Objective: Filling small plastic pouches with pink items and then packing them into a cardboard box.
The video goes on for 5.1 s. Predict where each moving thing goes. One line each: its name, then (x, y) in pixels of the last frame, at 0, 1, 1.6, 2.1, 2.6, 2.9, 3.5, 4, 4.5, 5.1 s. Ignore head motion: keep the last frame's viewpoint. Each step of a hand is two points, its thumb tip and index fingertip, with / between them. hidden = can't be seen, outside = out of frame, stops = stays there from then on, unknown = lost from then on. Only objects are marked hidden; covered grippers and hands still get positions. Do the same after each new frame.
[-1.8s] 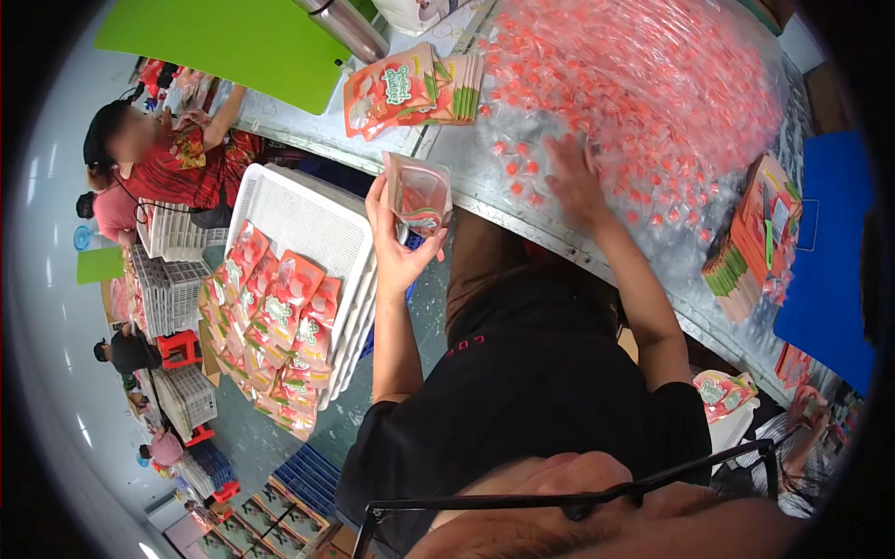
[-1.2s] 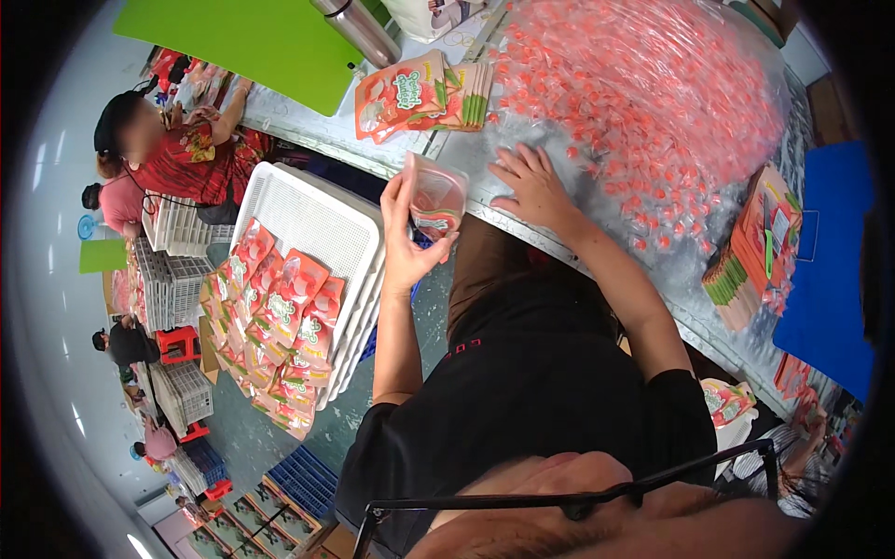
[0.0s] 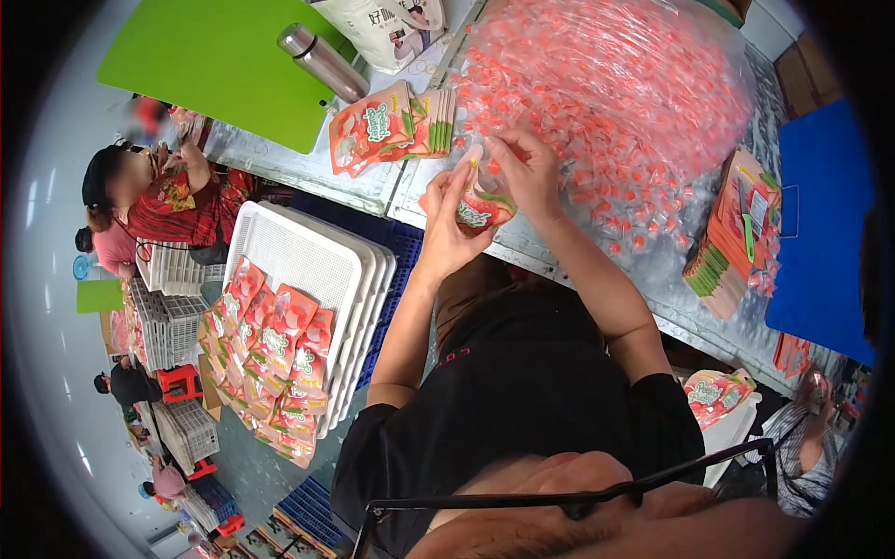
red printed candy pouch: (480, 197) (426, 189) (394, 205) (437, 203) (470, 198) (479, 198) (415, 199) (396, 206) (395, 207) (438, 194)
handful of pink wrapped candies: hidden (522, 166) (504, 177) (517, 173) (473, 170) hidden hidden hidden hidden hidden
left hand: (489, 230)/(469, 164) (454, 216)/(406, 174) (425, 226)/(379, 194) (456, 233)/(412, 180) (482, 232)/(451, 170) (489, 226)/(457, 166) (446, 224)/(399, 187) (427, 228)/(384, 199) (426, 230)/(383, 201) (463, 224)/(414, 174)
right hand: (489, 144)/(489, 142) (503, 189)/(507, 161) (511, 175)/(510, 151) (503, 171)/(503, 166) (480, 146)/(470, 137) (492, 138)/(462, 127) (513, 183)/(512, 156) (515, 199)/(523, 163) (492, 203)/(496, 167) (508, 177)/(512, 178)

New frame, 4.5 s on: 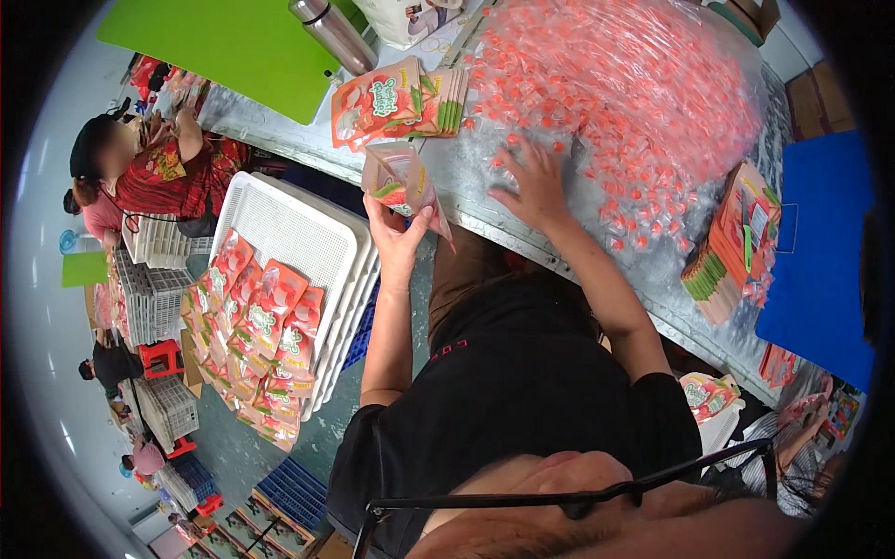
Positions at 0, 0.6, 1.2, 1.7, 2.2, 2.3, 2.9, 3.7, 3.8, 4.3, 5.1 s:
red printed candy pouch: (401, 184) (448, 174) (489, 172) (503, 160) (482, 164) (491, 182) (493, 191) (497, 203) (498, 210) stops
handful of pink wrapped candies: (519, 159) (531, 167) (498, 127) hidden hidden hidden hidden hidden hidden hidden hidden
left hand: (432, 210)/(388, 177) (470, 207)/(424, 152) (502, 203)/(465, 143) (519, 191)/(478, 131) (510, 203)/(421, 149) (494, 212)/(432, 144) (513, 229)/(508, 197) (480, 222)/(478, 191) (481, 226)/(481, 192) (469, 212)/(482, 204) (445, 200)/(469, 188)
right hand: (498, 188)/(506, 153) (516, 164)/(520, 165) (484, 122)/(492, 113) (517, 73)/(496, 83) (523, 180)/(513, 166) (527, 186)/(516, 176) (505, 226)/(492, 221) (522, 201)/(507, 164) (527, 210)/(514, 180) (521, 203)/(514, 196) (510, 168)/(508, 169)

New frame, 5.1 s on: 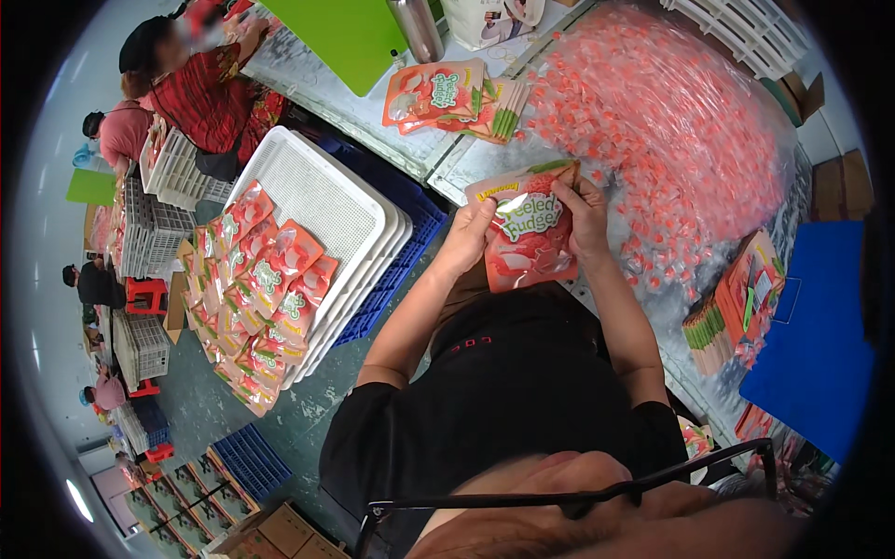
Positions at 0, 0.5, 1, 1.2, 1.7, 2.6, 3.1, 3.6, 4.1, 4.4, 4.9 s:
red printed candy pouch: (529, 226) (515, 208) (261, 230) (265, 218) stops
red printed candy pouch: (434, 92) (434, 92) (434, 92) (434, 92) (435, 92) (483, 191) (491, 203) (531, 239) (484, 230) (472, 232) (456, 228)
handful of pink wrapped candies: hidden hidden hidden hidden hidden hidden hidden hidden (549, 140) (544, 160) (554, 184)
left hand: (488, 200)/(511, 194) (481, 205)/(494, 203) (265, 237)/(245, 256) (313, 195)/(293, 192) (485, 103)/(464, 95) (511, 206)/(508, 210) (520, 222)/(516, 223) (528, 269)/(552, 218) (486, 244)/(495, 199) (472, 248)/(476, 199) (461, 239)/(459, 197)
right hand: (555, 184)/(553, 185) (546, 156)/(531, 153) (542, 189)/(531, 188) (565, 210)/(557, 211) (577, 231)/(569, 230) (528, 217)/(527, 204) (518, 249)/(518, 231) (521, 269)/(516, 253) (525, 148)/(532, 129) (521, 175)/(523, 149) (598, 197)/(601, 169)

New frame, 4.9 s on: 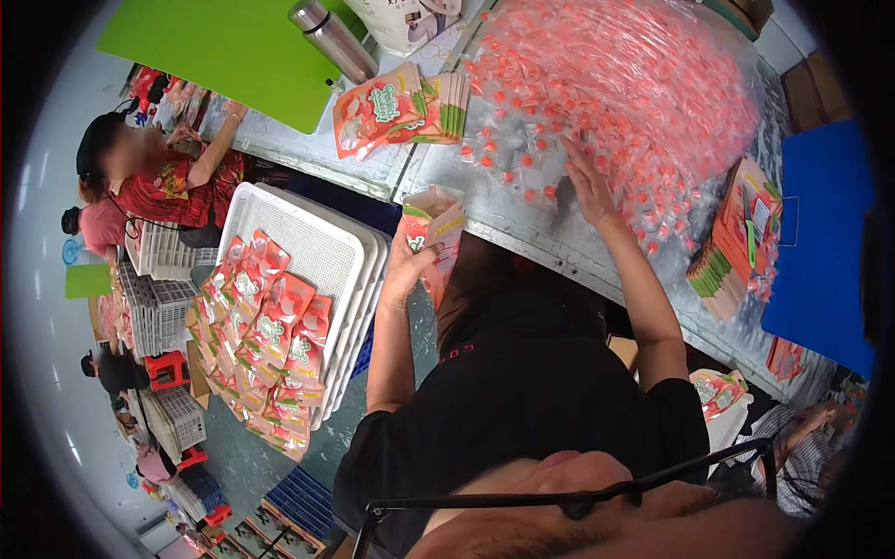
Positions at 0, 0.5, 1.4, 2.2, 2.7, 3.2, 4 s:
red printed candy pouch: (432, 239) (425, 241) (424, 240) (417, 234) (444, 210) (456, 205) (454, 206)
handful of pink wrapped candies: (519, 169) (512, 163) (510, 168) (492, 181) (494, 170) (477, 190) hidden
left hand: (439, 250)/(427, 208) (433, 251)/(422, 210) (434, 250)/(421, 213) (432, 252)/(417, 211) (472, 234)/(447, 181) (478, 229)/(456, 174) (471, 228)/(432, 176)
right hand: (566, 170)/(563, 140) (498, 198)/(496, 167) (515, 202)/(514, 170) (474, 197)/(473, 176) (495, 147)/(490, 142) (471, 172)/(460, 160) (481, 172)/(484, 146)

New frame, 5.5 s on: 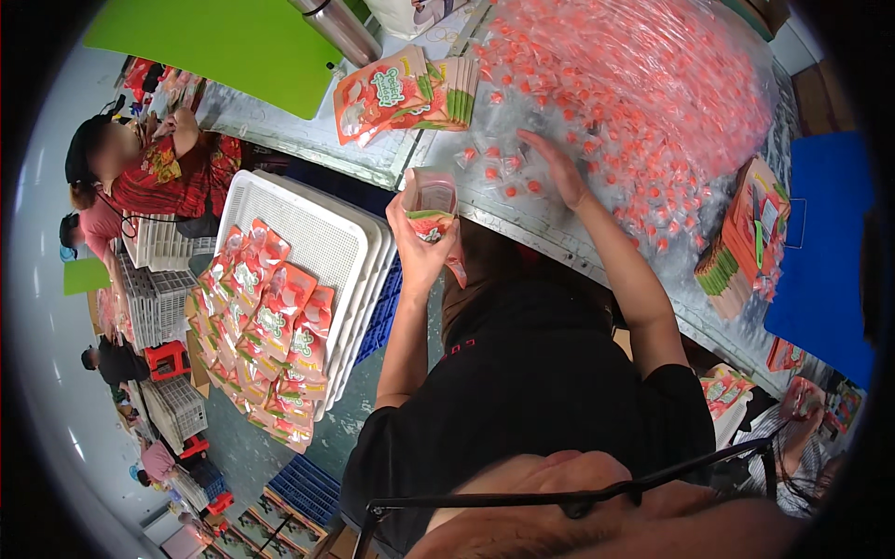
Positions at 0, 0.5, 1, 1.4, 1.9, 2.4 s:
red printed candy pouch: (432, 214) (424, 216) (453, 212) (462, 203) (485, 191) (463, 187)
handful of pink wrapped candies: (502, 169) (495, 163) (520, 187) (516, 163) (498, 155) hidden
left hand: (454, 225)/(410, 187) (447, 225)/(403, 193) (468, 228)/(434, 175) (481, 224)/(461, 168) (501, 212)/(470, 152) (486, 205)/(435, 158)
right hand: (540, 150)/(517, 136) (481, 183)/(468, 154) (504, 199)/(505, 188) (500, 172)/(505, 169) (502, 139)/(484, 140) (551, 134)/(561, 117)

